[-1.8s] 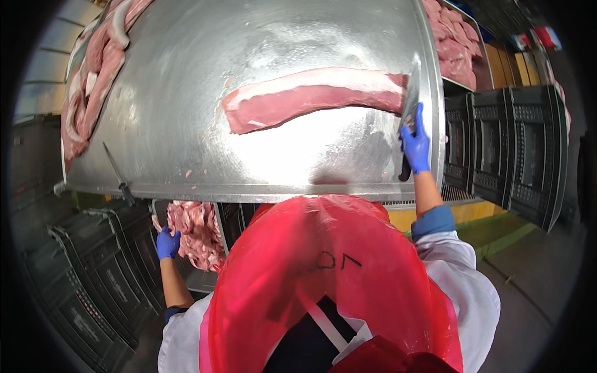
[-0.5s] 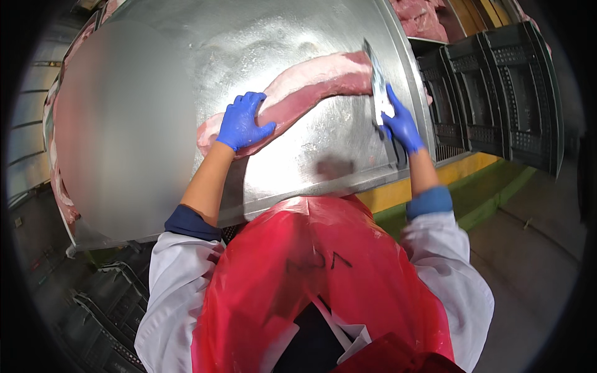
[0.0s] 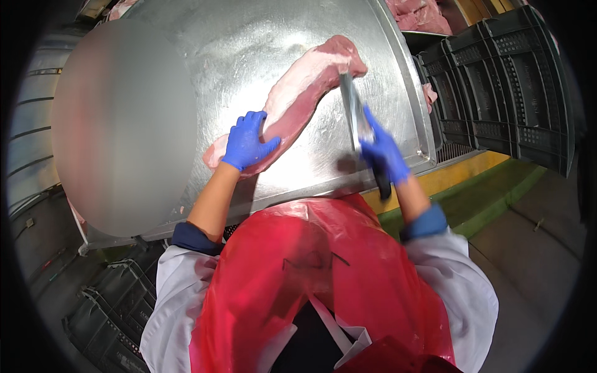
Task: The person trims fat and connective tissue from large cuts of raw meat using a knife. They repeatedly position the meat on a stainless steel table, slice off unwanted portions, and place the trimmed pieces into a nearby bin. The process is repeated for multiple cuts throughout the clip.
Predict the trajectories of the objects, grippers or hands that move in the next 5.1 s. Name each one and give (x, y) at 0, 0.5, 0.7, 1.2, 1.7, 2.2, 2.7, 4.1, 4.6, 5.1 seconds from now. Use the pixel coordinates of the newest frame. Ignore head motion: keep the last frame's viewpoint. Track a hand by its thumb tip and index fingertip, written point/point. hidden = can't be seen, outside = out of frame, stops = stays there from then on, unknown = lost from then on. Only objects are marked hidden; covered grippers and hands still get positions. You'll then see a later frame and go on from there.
large black-handled knife: (359, 131) (372, 70) (341, 69) (345, 108) (331, 87) (336, 118) (312, 95) (261, 134) (261, 172) (219, 155)
long pink pork loin: (291, 104) (289, 98) (284, 98) (277, 108) (276, 113) (280, 115) (277, 108) hidden hidden (264, 114)
wide strip of white fat: hidden hidden hidden (299, 67) hidden hidden hidden hidden hidden (135, 263)
left hand: (276, 137)/(263, 115) (333, 54)/(320, 56) (327, 51)/(313, 57) (314, 39)/(307, 42) (306, 15)/(287, 24) (296, 6)/(284, 20) outside/(275, 10) unknown
right hand: (363, 134)/(370, 104) (366, 75)/(379, 52) (341, 74)/(344, 47) (338, 101)/(334, 72) (325, 88)/(318, 68) (328, 110)/(317, 84) (312, 103)/(298, 77) (267, 145)/(255, 114) (259, 172)/(246, 141) (228, 165)/(213, 142)

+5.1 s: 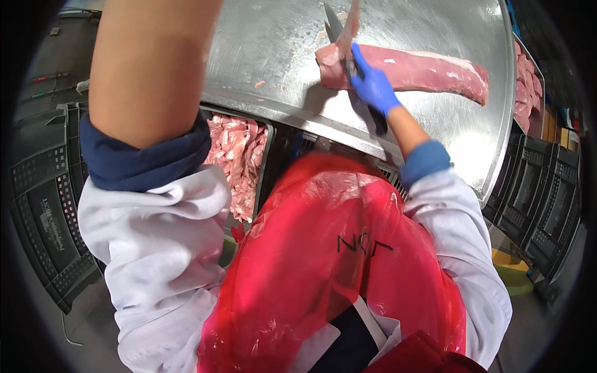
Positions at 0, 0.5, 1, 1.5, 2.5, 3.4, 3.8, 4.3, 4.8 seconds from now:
large black-handled knife: (351, 65) (336, 109) (491, 157) (471, 162) (471, 189) (487, 174) (477, 76) (468, 108) (454, 149)
long pink pork loin: (405, 71) (403, 67) (402, 63) (402, 63) (402, 63) (402, 63) (397, 71) (396, 81) (394, 88)
wide strip of white fat: (351, 23) (447, 11) (515, 62) (406, 101) (566, 137) hidden hidden hidden hidden
small meat scrap: hidden hidden hidden hidden (542, 187) (412, 104) (404, 117) hidden hidden
right hand: (352, 79)/(354, 52) (343, 117)/(337, 82) (482, 169)/(496, 151) (472, 180)/(479, 153) (468, 204)/(480, 183) (479, 185)/(496, 172) (478, 86)/(482, 64) (466, 108)/(475, 91) (456, 153)/(469, 128)

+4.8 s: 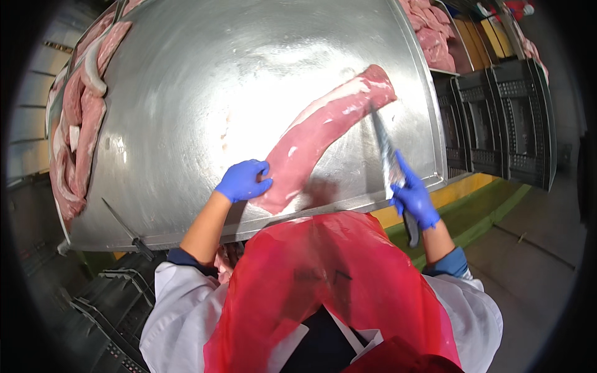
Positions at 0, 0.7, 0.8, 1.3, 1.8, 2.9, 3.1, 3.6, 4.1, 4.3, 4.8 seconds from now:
large black-handled knife: (391, 174) (358, 99) (364, 123) (349, 118) (335, 149) (266, 209) (305, 213) (374, 79) (380, 83) (380, 80) (370, 93)
long pink pork loin: (315, 132) (312, 131) (310, 131) (305, 137) (305, 142) (309, 137) (317, 134) (309, 125) (331, 115) (332, 116) (332, 120)
long thin meat trimming: hidden hidden hidden (332, 84) (313, 86) (184, 293) (184, 313) hidden hidden hidden hidden
left hand: (270, 179)/(264, 169) (347, 79)/(340, 83) (346, 77)/(341, 81) (338, 67)/(337, 69) (313, 49)/(312, 53) (122, 350)/(102, 326) (141, 362)/(131, 351) (289, 122)/(276, 109) (344, 85)/(339, 85) (346, 82)/(340, 84) (348, 80)/(344, 82)
right hand: (395, 178)/(397, 144) (361, 107)/(362, 85) (364, 121)/(363, 96) (349, 121)/(347, 91) (336, 147)/(331, 117) (277, 214)/(249, 199) (320, 211)/(289, 199) (372, 83)/(382, 63) (376, 93)/(390, 73) (377, 94)/(389, 71) (373, 99)/(372, 75)

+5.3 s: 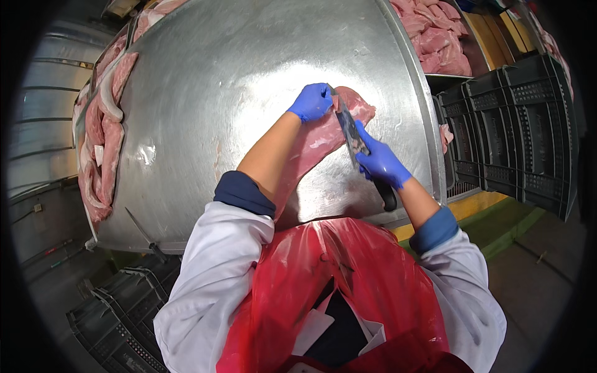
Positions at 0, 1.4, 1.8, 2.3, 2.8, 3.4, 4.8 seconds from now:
large black-handled knife: (357, 149) (327, 168) (296, 147) (334, 207) (425, 206) (432, 220) (318, 143)
long pink pork loin: (313, 145) (288, 167) (290, 166) (325, 132) (325, 132) (335, 144) hidden
half piece of pork loin: hidden hidden hidden (241, 167) (400, 8) hidden hidden
left hand: (329, 99)/(331, 103) (163, 293)/(166, 292) (259, 229)/(238, 216) (244, 162)/(230, 152) (371, 4)/(354, 11) (331, 145)/(325, 123) (121, 148)/(112, 141)
right hand: (356, 146)/(355, 115) (333, 180)/(321, 148) (297, 154)/(286, 130) (348, 218)/(336, 193) (420, 223)/(435, 195) (425, 238)/(439, 216) (321, 162)/(323, 131)

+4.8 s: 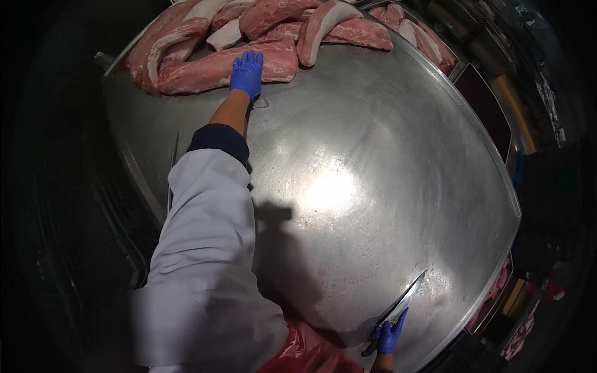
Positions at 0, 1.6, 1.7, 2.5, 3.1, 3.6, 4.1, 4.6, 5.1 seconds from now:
large black-handled knife: (394, 314) (398, 364) (399, 362) (424, 320) (453, 275) (437, 288) (441, 285) (424, 298) (357, 372)
fat-covered pork loin: (229, 69) (398, 341) (401, 341) (427, 317) (440, 332) (439, 331) (436, 327) (429, 326) (414, 333)
left hand: (256, 72)/(260, 53) (402, 300)/(414, 265) (400, 302)/(414, 268) (416, 277)/(421, 245) (428, 286)/(445, 272) (427, 286)/(444, 272) (429, 281)/(445, 269) (433, 275)/(447, 264) (419, 297)/(437, 274)
right hand: (384, 327)/(404, 311) (393, 366)/(404, 361) (393, 364)/(405, 359) (419, 323)/(430, 315) (452, 276)/(467, 267) (445, 282)/(463, 269) (440, 287)/(456, 269) (424, 300)/(441, 283) outside/(369, 367)

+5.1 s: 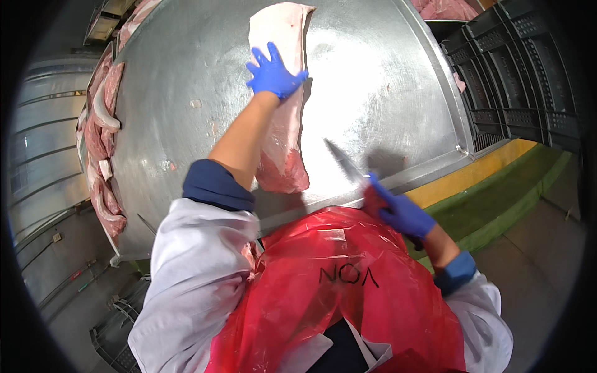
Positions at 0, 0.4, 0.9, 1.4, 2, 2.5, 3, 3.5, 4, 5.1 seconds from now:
large black-handled knife: (371, 192) (435, 179) (411, 89) (322, 81) (289, 133) (279, 145) (282, 176) (278, 205) (273, 117) (352, 147)
fat-covered pork loin: (281, 98) (267, 92) (290, 89) (278, 102) (254, 123) (230, 158) (204, 203) (247, 154) (267, 134) (272, 136)
long thick strip of meat and fat: hidden hidden hidden (249, 36) (213, 86) (176, 126) (147, 190) hidden hidden hidden
left hand: (295, 70)/(268, 44) (250, 80)/(259, 71) (283, 31)/(278, 30) (250, 27)/(250, 30) (184, 29)/(194, 37) (113, 68)/(123, 69) (30, 124)/(38, 106) unknown
right hand: (380, 207)/(372, 172) (435, 198)/(447, 163) (408, 102)/(415, 66) (315, 73)/(293, 49) (300, 133)/(270, 112) (303, 144)/(265, 132) (302, 173)/(271, 162) (289, 202)/(256, 192) (282, 128)/(258, 102) (367, 171)/(339, 127)

